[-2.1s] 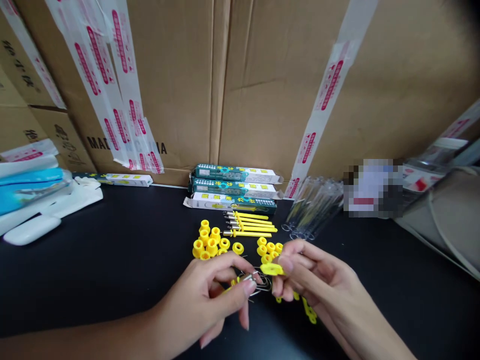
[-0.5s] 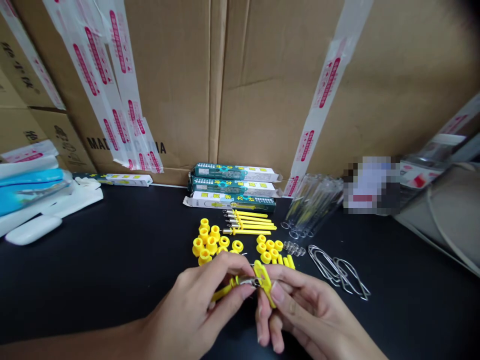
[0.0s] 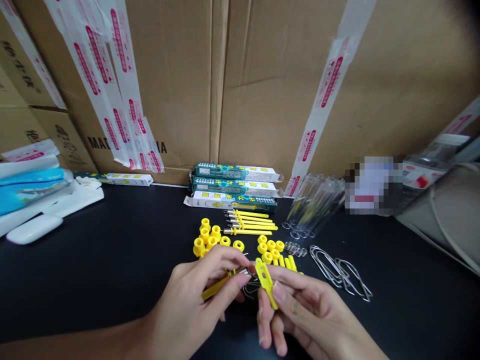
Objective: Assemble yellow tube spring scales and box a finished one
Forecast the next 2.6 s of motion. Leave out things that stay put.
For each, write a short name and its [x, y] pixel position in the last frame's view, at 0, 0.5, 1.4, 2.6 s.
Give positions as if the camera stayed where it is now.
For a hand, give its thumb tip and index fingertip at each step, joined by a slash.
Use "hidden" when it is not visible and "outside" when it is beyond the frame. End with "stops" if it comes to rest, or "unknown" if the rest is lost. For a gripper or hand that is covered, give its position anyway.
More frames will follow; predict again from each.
flat yellow slotted stem: [266, 282] [267, 284] [266, 285] [266, 292]
right hand: [264, 284]/[247, 290] [263, 283]/[256, 316] [261, 284]/[253, 317] [258, 281]/[256, 325]

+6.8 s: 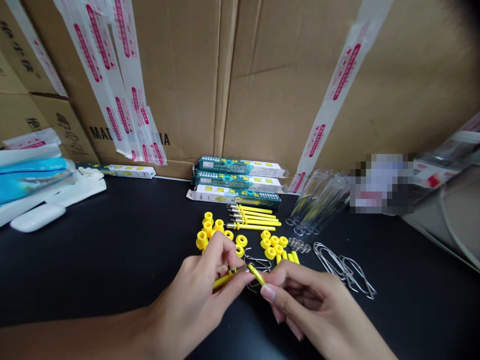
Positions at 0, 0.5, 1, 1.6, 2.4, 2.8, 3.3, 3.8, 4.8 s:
yellow rod with spring and hook: [222, 281] [220, 282] hidden hidden hidden [227, 285] [227, 291] [229, 285] [233, 326]
flat yellow slotted stem: [257, 275] [261, 277] [263, 279] [266, 275] [272, 275] [277, 266] [276, 270] [283, 261] [277, 258]
left hand: [243, 270]/[228, 268] [242, 262]/[226, 279] [245, 262]/[227, 278] [251, 274]/[245, 305] [249, 258]/[234, 296] [256, 281]/[252, 283] [259, 289]/[253, 306] [253, 288]/[255, 282] [267, 275]/[260, 294]
right hand: [253, 285]/[268, 308] [255, 284]/[278, 296] [265, 279]/[283, 301] [265, 275]/[256, 284] [276, 277]/[276, 291] [274, 263]/[271, 266] [277, 258]/[277, 265] [287, 257]/[287, 250] [283, 248]/[278, 232]

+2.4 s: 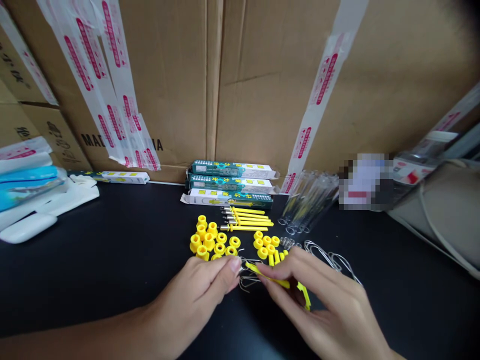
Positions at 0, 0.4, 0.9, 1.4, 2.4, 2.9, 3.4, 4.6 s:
yellow rod with spring and hook: hidden [220, 287] [220, 292] [222, 286] [224, 326] [198, 329] [197, 327] [187, 342]
flat yellow slotted stem: [263, 274] [267, 265] [264, 269] [271, 260] [265, 257] [253, 265] [248, 260] [253, 267]
left hand: [240, 258]/[226, 296] [247, 281]/[245, 283] [250, 288]/[245, 305] [245, 288]/[247, 282] [256, 274]/[251, 293] [253, 265]/[249, 293] [246, 259]/[249, 285] [250, 275]/[252, 297]
right hand: [266, 276]/[266, 290] [264, 262]/[261, 266] [265, 258]/[265, 264] [274, 256]/[275, 249] [271, 248]/[267, 232] [283, 239]/[275, 230] [306, 248]/[300, 240] [261, 251]/[257, 248]

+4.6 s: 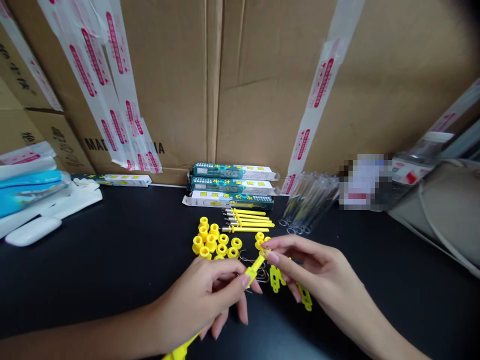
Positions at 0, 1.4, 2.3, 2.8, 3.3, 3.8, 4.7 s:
yellow rod with spring and hook: [191, 341] [198, 331] [197, 335] [196, 333] [193, 338] [187, 339] [178, 340]
clear plastic tube: hidden hidden [365, 211] [309, 228] [305, 230] [280, 247] [276, 243]
left hand: [252, 275]/[254, 296] [255, 270]/[249, 295] [258, 271]/[249, 298] [255, 269]/[251, 293] [256, 271]/[253, 296] [242, 255]/[241, 263] [249, 286]/[257, 241]
right hand: [263, 252]/[258, 249] [408, 178]/[409, 191] [359, 206]/[356, 216] [309, 225]/[293, 215] [305, 238]/[291, 222] [275, 251]/[258, 243] [276, 246]/[262, 234]

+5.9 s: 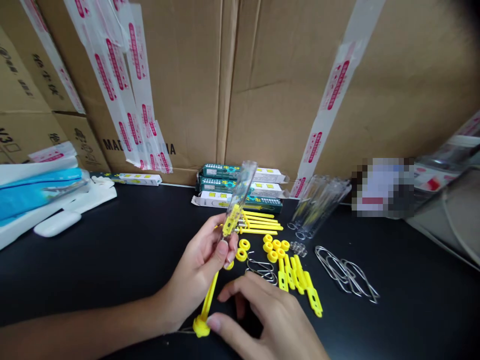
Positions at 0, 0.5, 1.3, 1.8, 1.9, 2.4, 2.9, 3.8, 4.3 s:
yellow rod with spring and hook: [210, 294] [211, 293] [218, 289] [245, 252] [244, 248] [243, 251] [242, 250] [251, 285] [252, 288]
flat yellow slotted stem: [233, 220] [229, 220] [227, 214] [247, 189] [244, 183] [237, 180] [230, 180] [236, 216] [231, 222]
clear plastic tube: [239, 199] [234, 197] [228, 198] [246, 224] [244, 228] [241, 227] [238, 227] [238, 218] [232, 224]
left hand: [239, 236]/[240, 221] [238, 238]/[239, 223] [234, 235]/[240, 219] [259, 270]/[252, 240] [259, 263]/[253, 238] [265, 267]/[253, 243] [260, 268]/[251, 241] [260, 262]/[260, 261] [265, 270]/[273, 275]
right hand: [211, 323]/[218, 305] [205, 332]/[207, 321] [224, 315]/[225, 338] [257, 291]/[252, 300] [257, 288]/[256, 301] [254, 290]/[259, 299] [257, 284]/[250, 290] [247, 282]/[236, 298] [247, 283]/[243, 315]

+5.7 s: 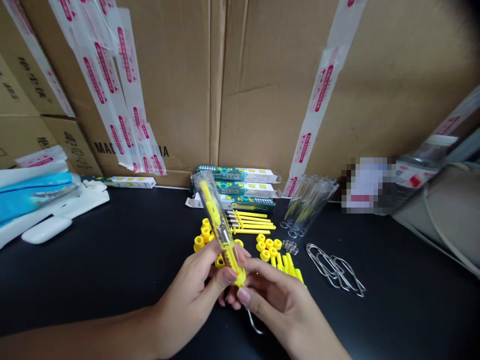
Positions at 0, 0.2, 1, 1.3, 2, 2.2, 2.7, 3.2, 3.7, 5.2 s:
yellow rod with spring and hook: [234, 265] [232, 261] [230, 263] [229, 260] [221, 250] [222, 251] [228, 252] [234, 257] [230, 253] [231, 260]
flat yellow slotted stem: [211, 206] [190, 210] [201, 208] [202, 208] [202, 185] [203, 186] [208, 182] [225, 182] [211, 184] [206, 191]
clear plastic tube: [219, 224] [202, 224] [210, 221] [211, 221] [209, 206] [210, 207] [218, 219] [230, 228] [224, 226] [223, 230]
left hand: [243, 265]/[249, 265] [237, 256]/[242, 258] [236, 263]/[236, 261] [236, 261]/[237, 256] [225, 246]/[230, 243] [226, 247]/[231, 243] [238, 254]/[243, 258] [250, 266]/[260, 274] [244, 264]/[256, 271] [246, 270]/[249, 277]
right hand: [231, 288]/[225, 267] [237, 283]/[236, 255] [230, 292]/[230, 261] [236, 282]/[227, 261] [220, 324]/[215, 286] [222, 305]/[218, 280] [228, 285]/[229, 320] [228, 290]/[227, 318] [227, 284]/[228, 304] [233, 289]/[226, 293]

